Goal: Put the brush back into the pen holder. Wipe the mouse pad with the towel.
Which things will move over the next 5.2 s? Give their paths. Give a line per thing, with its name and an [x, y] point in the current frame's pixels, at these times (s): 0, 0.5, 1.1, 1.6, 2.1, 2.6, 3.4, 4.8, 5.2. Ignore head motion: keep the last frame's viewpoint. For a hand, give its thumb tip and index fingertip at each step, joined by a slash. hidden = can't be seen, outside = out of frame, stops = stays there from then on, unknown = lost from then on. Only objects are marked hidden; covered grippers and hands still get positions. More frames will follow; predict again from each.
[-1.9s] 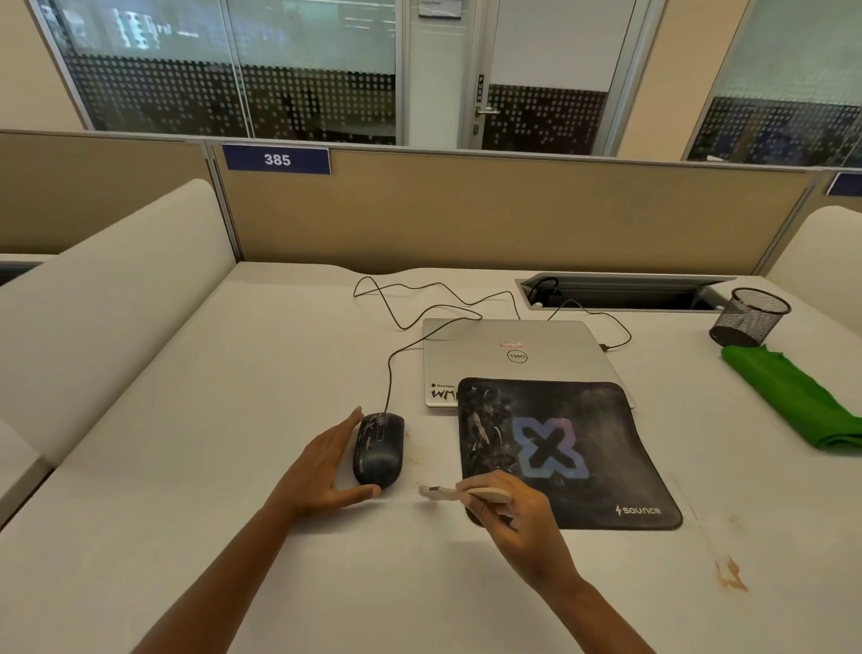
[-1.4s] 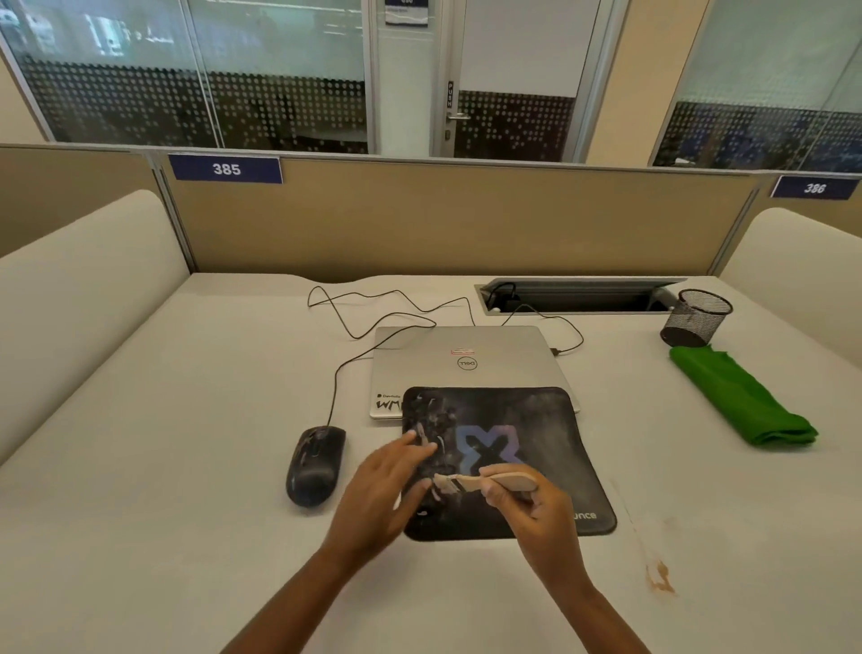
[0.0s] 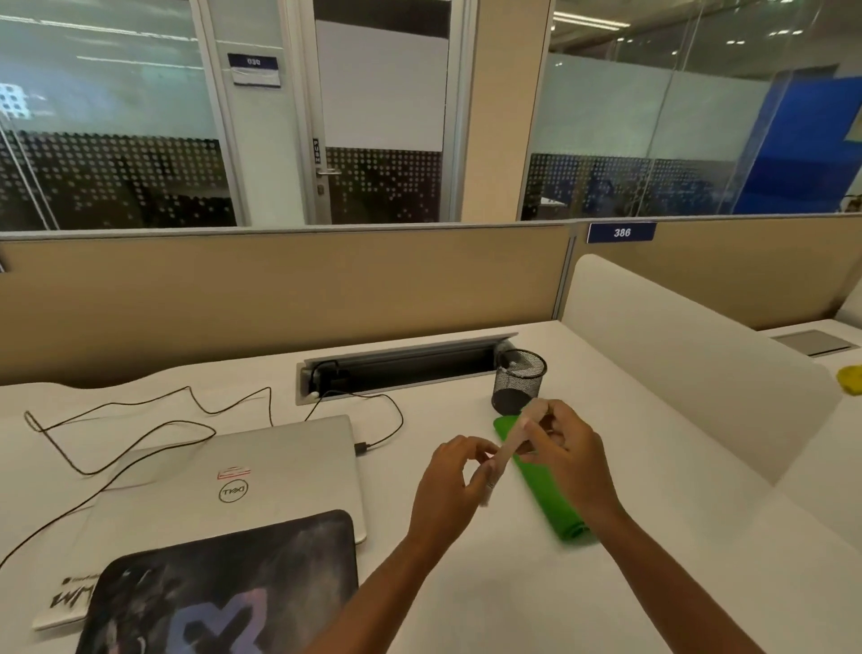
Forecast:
small wooden-handled brush: [510, 448] [555, 345] [535, 366] [532, 376] stops
folded green towel: [550, 485] [550, 485] [550, 485] [550, 485] [559, 474] [555, 501] [481, 516] [209, 633] [214, 638]
left hand: [492, 456]/[499, 451] [524, 398]/[517, 364] [535, 410]/[528, 369] [527, 434]/[519, 391] [536, 524]/[515, 483] [521, 478]/[510, 468] [428, 458]/[438, 453] [95, 621]/[126, 557] [101, 615]/[133, 555]
right hand: [526, 420]/[525, 415] [579, 327]/[581, 323] [545, 350]/[548, 349] [553, 376]/[561, 360] [522, 478]/[548, 442] [536, 500]/[545, 469] [422, 486]/[472, 401] [136, 610]/[155, 530] [151, 599]/[164, 545]

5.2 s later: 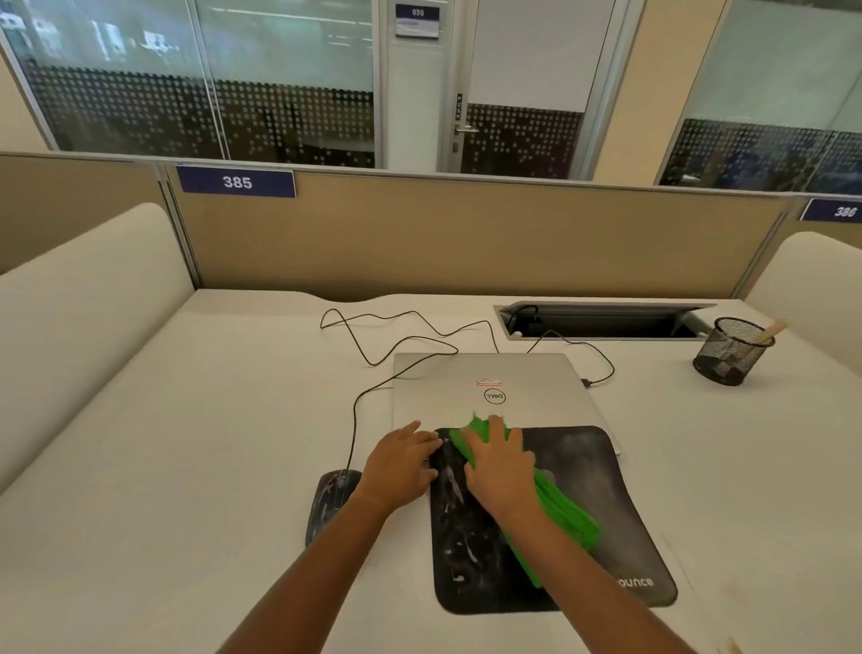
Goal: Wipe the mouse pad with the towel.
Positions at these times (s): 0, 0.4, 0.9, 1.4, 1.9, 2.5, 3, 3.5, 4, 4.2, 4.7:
folded green towel: [528, 496] [532, 499] [530, 478] [532, 466] [532, 491] [542, 535] [510, 526] [523, 582] [510, 540] [512, 558] [542, 627]
left hand: [436, 462]/[444, 427] [445, 465]/[442, 430] [442, 467]/[442, 429] [442, 468]/[440, 420] [440, 466]/[444, 431] [441, 479]/[443, 434] [434, 477]/[442, 433] [429, 471]/[443, 431] [430, 485]/[438, 436] stops
right hand: [466, 460]/[465, 424] [477, 465]/[461, 433] [472, 456]/[449, 429] [481, 441]/[459, 421] [461, 479]/[448, 452] [474, 483]/[454, 470] [449, 519]/[461, 451] [477, 573]/[448, 520] [452, 518]/[469, 460] [454, 533]/[456, 482] [493, 570]/[469, 544]

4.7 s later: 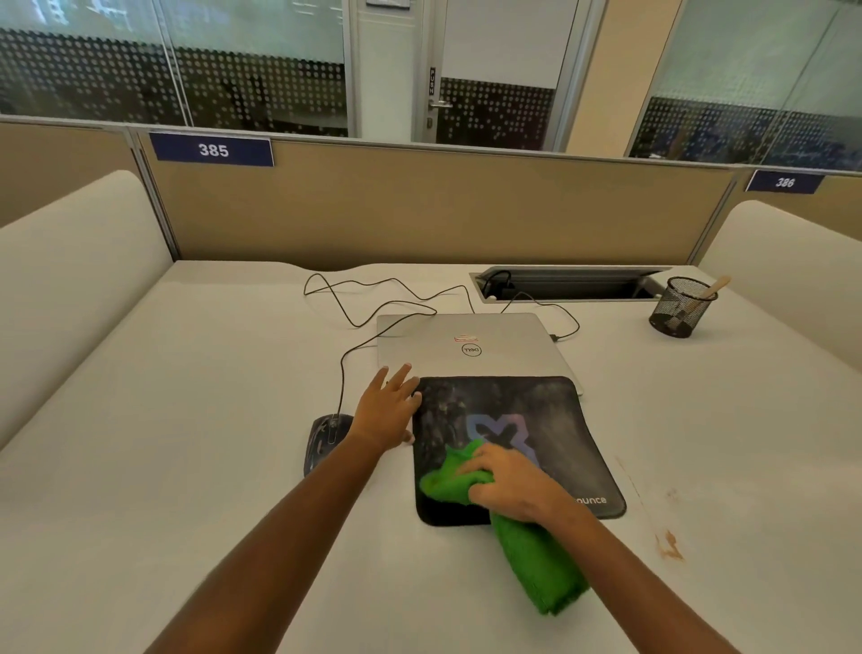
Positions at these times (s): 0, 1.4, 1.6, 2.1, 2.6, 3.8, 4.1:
folded green towel: [512, 523] [514, 547] [534, 509] [540, 510] [535, 500] [507, 480] [485, 505]
left hand: [414, 430]/[421, 386] [425, 464]/[428, 412] [426, 464]/[428, 413] [426, 464]/[427, 413] [425, 464]/[428, 410] stops
right hand: [471, 485]/[450, 468] [452, 512]/[442, 482] [475, 479]/[471, 449] [481, 478]/[479, 449] [472, 471]/[474, 439] [464, 447]/[463, 422] [424, 478]/[428, 444]

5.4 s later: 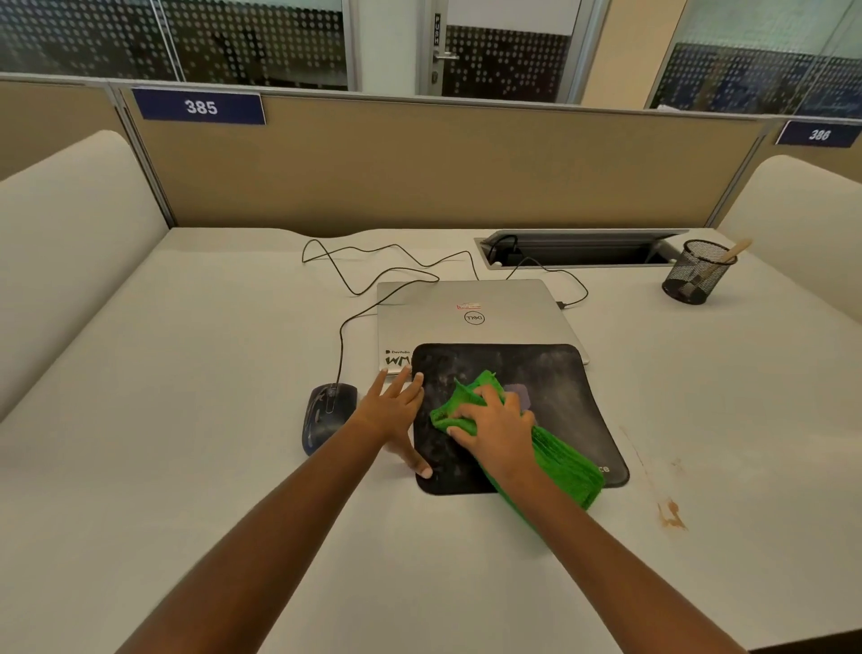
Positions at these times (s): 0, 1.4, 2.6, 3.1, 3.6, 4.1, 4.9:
folded green towel: [523, 453] [503, 434] [495, 434] [513, 472] [517, 496] [512, 482] [550, 477]
right hand: [448, 424]/[454, 409] [431, 415]/[428, 403] [431, 407]/[429, 391] [449, 428]/[447, 414] [449, 458]/[444, 442] [446, 448]/[439, 430] [493, 433]/[488, 416]

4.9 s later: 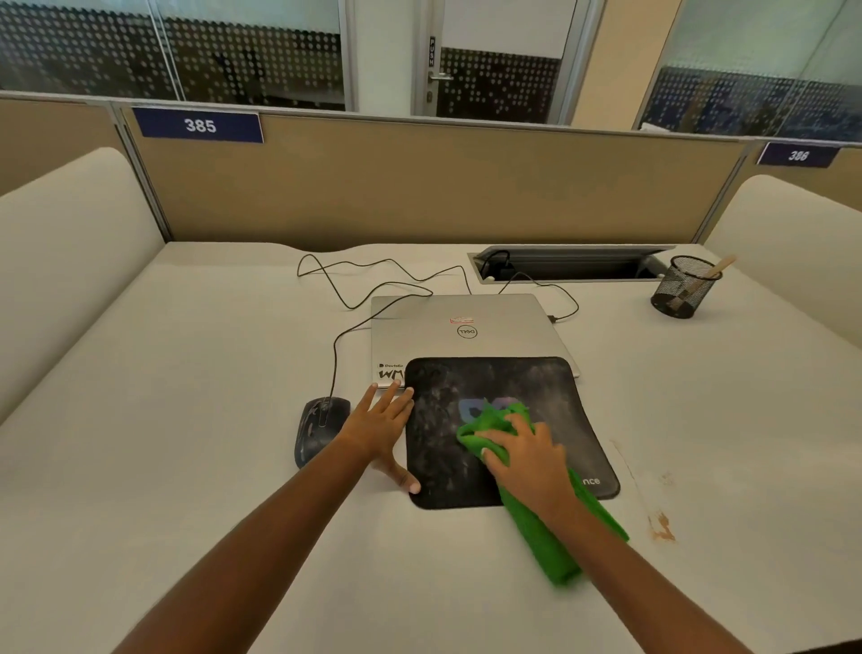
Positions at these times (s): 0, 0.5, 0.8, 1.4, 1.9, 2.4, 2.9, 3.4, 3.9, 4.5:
folded green towel: [541, 491] [513, 516] [506, 459] [532, 447] [515, 473] [511, 465] [533, 460] [555, 445] [556, 455] [568, 468]
black mouse pad with X logo: [500, 429] [498, 435] [498, 450] [498, 449] [491, 459] stops
left hand: [416, 484]/[414, 390] [419, 491]/[414, 402] [435, 460]/[412, 424] [436, 474]/[416, 398] [423, 483]/[433, 411] [466, 494]/[453, 397] stops
right hand: [485, 446]/[480, 429] [459, 469]/[458, 435] [474, 406]/[477, 380] [500, 405]/[501, 388] [471, 435]/[475, 402] [474, 432]/[483, 396] [503, 419]/[505, 393] [522, 404]/[526, 386] [528, 413]/[533, 393] [541, 422]/[545, 402]

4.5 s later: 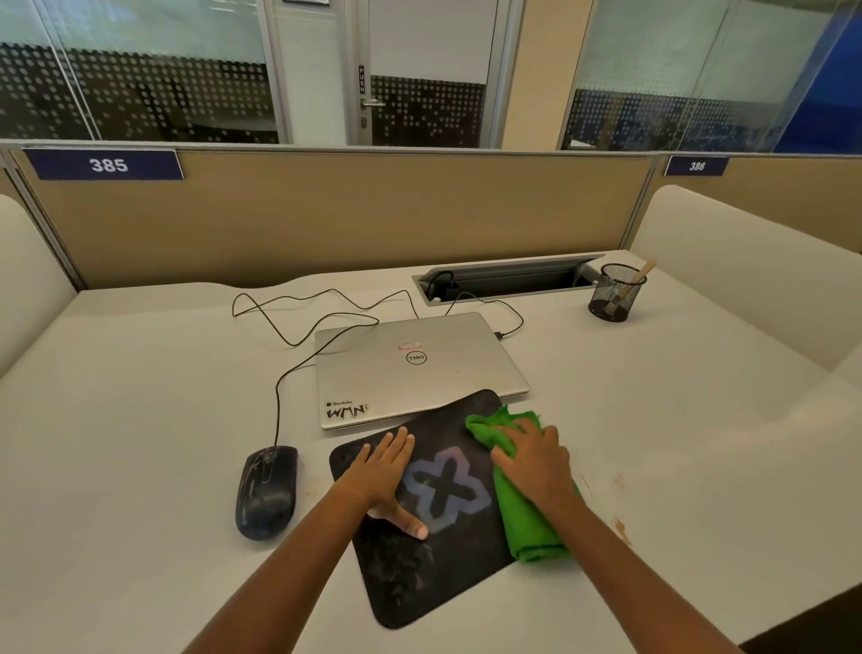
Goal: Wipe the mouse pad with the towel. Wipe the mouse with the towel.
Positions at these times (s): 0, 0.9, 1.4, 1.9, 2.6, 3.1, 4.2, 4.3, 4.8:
folded green towel: [527, 485] [499, 576] [509, 585] [533, 581] [485, 472] [525, 482] [541, 526] [537, 533] [459, 515]
left hand: [423, 528]/[412, 430] [422, 529]/[409, 432] [419, 529]/[410, 437] [420, 527]/[410, 444] [410, 517]/[411, 446] [415, 514]/[413, 444] [442, 562]/[408, 484] [437, 559]/[407, 485] [308, 528]/[251, 461]
right hand: [496, 443]/[499, 421] [451, 529]/[451, 487] [465, 531]/[468, 488] [488, 520]/[495, 488] [445, 436]/[445, 410] [497, 438]/[506, 416] [508, 466]/[508, 439] [500, 470]/[498, 442] [403, 460]/[393, 419]

